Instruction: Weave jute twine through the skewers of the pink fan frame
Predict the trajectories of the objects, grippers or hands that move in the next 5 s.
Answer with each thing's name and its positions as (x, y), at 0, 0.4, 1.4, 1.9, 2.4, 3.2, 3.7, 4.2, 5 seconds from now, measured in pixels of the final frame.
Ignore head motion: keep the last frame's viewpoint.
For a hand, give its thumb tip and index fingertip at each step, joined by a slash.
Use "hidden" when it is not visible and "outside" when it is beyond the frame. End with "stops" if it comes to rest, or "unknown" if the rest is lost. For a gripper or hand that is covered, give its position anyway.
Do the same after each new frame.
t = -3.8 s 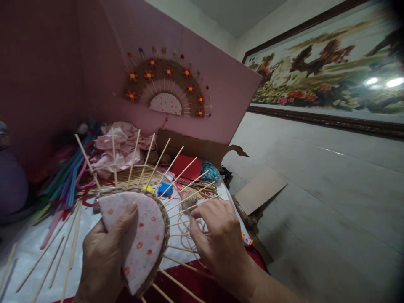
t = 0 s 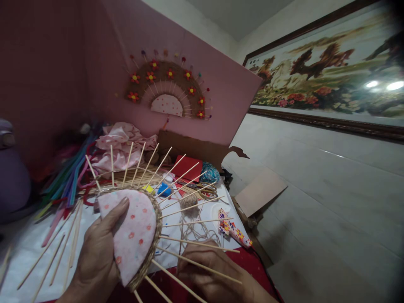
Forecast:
left hand: (131, 206)/(134, 199) (132, 206)/(137, 201) (133, 207)/(137, 200) (132, 206)/(135, 198) (133, 205)/(137, 197) (135, 207)/(140, 200) (136, 207)/(141, 201) (138, 209)/(145, 204) (140, 211)/(149, 208)
right hand: (187, 280)/(177, 277) (189, 232)/(179, 239) (203, 232)/(202, 233) (224, 219)/(220, 221) (232, 241)/(227, 222) (236, 232)/(235, 225) (240, 236)/(238, 225) (240, 240)/(238, 226) (238, 245)/(235, 232)

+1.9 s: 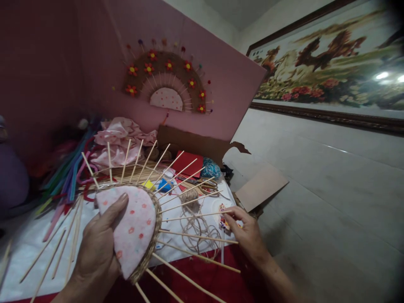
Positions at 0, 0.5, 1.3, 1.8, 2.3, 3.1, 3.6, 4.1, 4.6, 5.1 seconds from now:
floral hot glue gun: (227, 222) (228, 221) (232, 217) (233, 221) (232, 223) (230, 227) (228, 230) (227, 231) stops
left hand: (131, 202)/(134, 194) (132, 201)/(136, 192) (134, 203)/(139, 195) (136, 203)/(140, 197) (137, 205)/(144, 200) (140, 207)/(149, 204) stops
right hand: (225, 215)/(221, 216) (232, 235)/(228, 217) (237, 227)/(235, 220) (241, 231)/(238, 220) (240, 235)/(238, 221) (239, 240)/(235, 227) (234, 241)/(234, 227) (237, 243)/(227, 226) (240, 242)/(225, 226) (241, 245)/(228, 229)

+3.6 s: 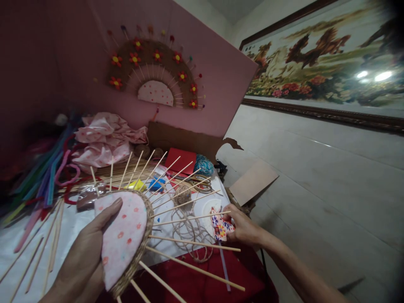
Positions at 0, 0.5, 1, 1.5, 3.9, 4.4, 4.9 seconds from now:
floral hot glue gun: (221, 226) (220, 227) (220, 228) (218, 229) hidden (206, 243) (205, 244)
left hand: (127, 209)/(137, 204) (128, 209)/(137, 205) (129, 209)/(138, 205) (130, 209)/(137, 204) (122, 205)/(116, 207) stops
right hand: (227, 237)/(227, 223) (230, 238)/(220, 222) (232, 237)/(218, 222) (233, 240)/(221, 226) unknown

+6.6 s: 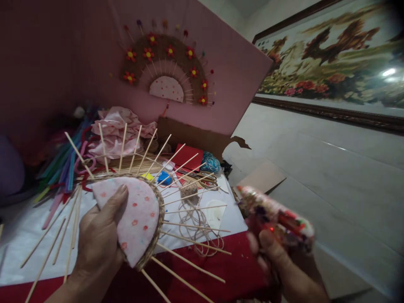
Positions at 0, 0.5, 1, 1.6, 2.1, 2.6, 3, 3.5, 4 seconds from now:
floral hot glue gun: (276, 219) (229, 215) (227, 219) stops
right hand: (256, 226)/(248, 222) (236, 225)/(228, 213) (233, 206)/(231, 209) (202, 219)/(195, 216) (200, 225)/(195, 231) (196, 229)/(193, 232) (196, 231)/(193, 236) (198, 232)/(194, 237) (198, 233)/(193, 240)

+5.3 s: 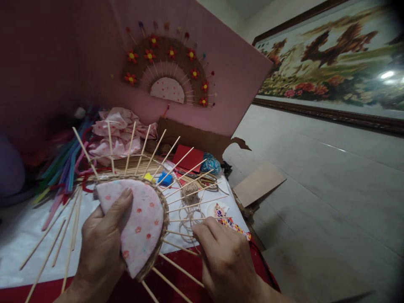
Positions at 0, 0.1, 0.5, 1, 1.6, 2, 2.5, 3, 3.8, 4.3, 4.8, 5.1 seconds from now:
left hand: (137, 192)/(134, 194) (138, 191)/(135, 194) (140, 196)/(136, 193) (142, 196)/(136, 192) (139, 197)/(135, 193) (140, 197)/(136, 193) (140, 196)/(136, 193) (142, 198)/(137, 193) stops
right hand: (208, 247)/(193, 240) (209, 247)/(194, 241) (206, 242)/(198, 248) (204, 241)/(198, 248) (203, 241)/(195, 245) (203, 242)/(191, 230) (203, 244)/(190, 228) (204, 244)/(191, 232) (203, 242)/(191, 225) stops

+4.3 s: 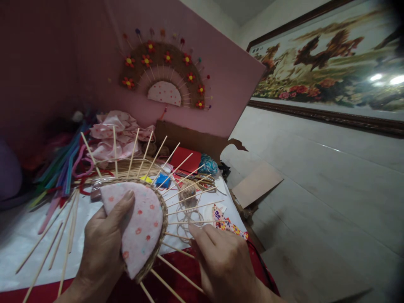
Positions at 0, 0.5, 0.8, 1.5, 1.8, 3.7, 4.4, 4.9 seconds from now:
jute twine: (186, 221) (186, 221) (187, 222) (187, 221) (187, 221) (194, 223) stops
left hand: (140, 200)/(136, 194) (139, 201)/(135, 195) (140, 200)/(136, 194) (138, 200)/(136, 194) (137, 199)/(137, 194) (134, 198)/(136, 192) stops
right hand: (200, 243)/(188, 224) (200, 243)/(189, 227) (200, 243)/(188, 225) (200, 243)/(187, 226) (199, 244)/(188, 227) (228, 233)/(225, 232) (214, 244)/(214, 258) (225, 248)/(215, 232)

